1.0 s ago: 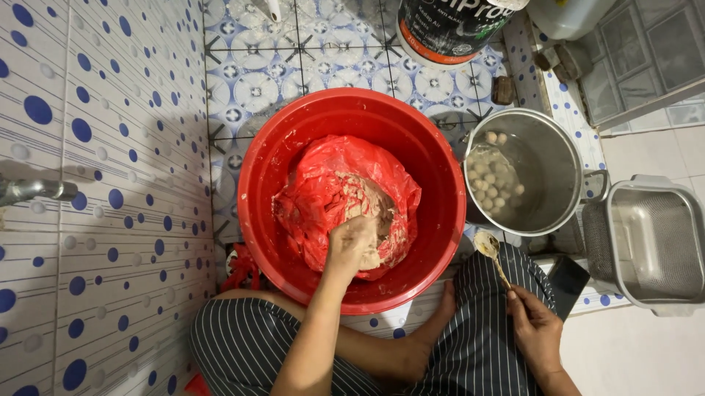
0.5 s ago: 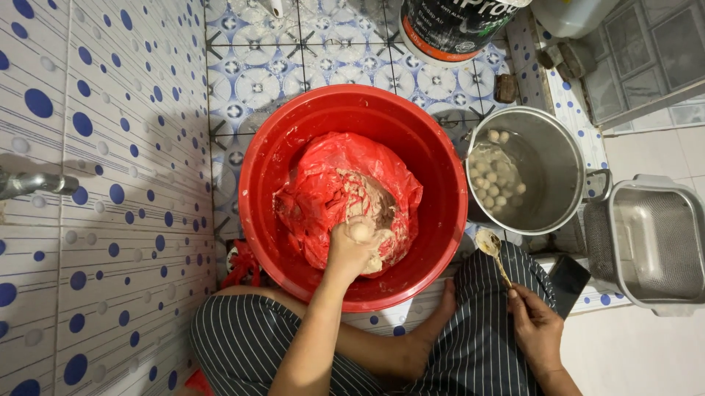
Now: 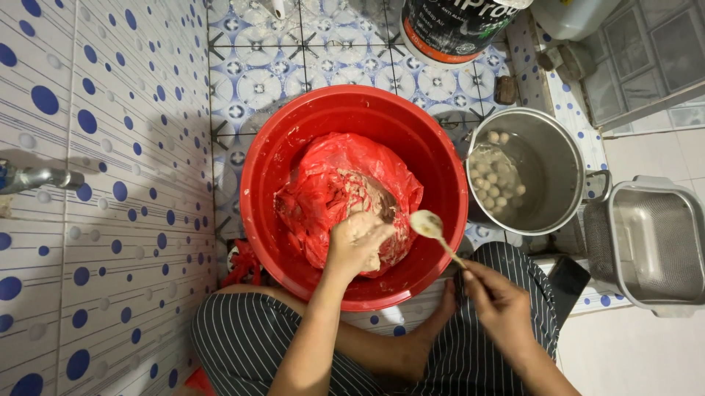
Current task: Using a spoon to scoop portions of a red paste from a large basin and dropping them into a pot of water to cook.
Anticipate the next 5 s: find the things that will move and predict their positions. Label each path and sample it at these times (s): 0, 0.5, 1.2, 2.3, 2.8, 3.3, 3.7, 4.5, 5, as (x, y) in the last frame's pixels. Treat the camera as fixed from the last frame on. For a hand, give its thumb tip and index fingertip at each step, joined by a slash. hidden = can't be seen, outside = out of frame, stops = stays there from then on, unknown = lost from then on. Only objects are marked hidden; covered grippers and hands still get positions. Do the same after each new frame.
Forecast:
metal spoon: (442, 241) (395, 230) (390, 246) (504, 201) (515, 203) (535, 180) (452, 217) (397, 261) (402, 212)
left hand: (391, 230)/(383, 220) (390, 239)/(371, 230) (373, 243)/(368, 239) (366, 231)/(365, 235) (363, 232)/(363, 237) (367, 231)/(361, 239) (360, 224)/(347, 228) (364, 214)/(368, 220) (364, 228)/(357, 224)
right hand: (466, 283)/(463, 262) (437, 264)/(423, 246) (416, 275)/(407, 261) (525, 217)/(518, 217) (532, 217)/(527, 217) (549, 206)/(546, 203) (473, 242)/(470, 236) (425, 276)/(413, 266) (420, 240)/(413, 227)

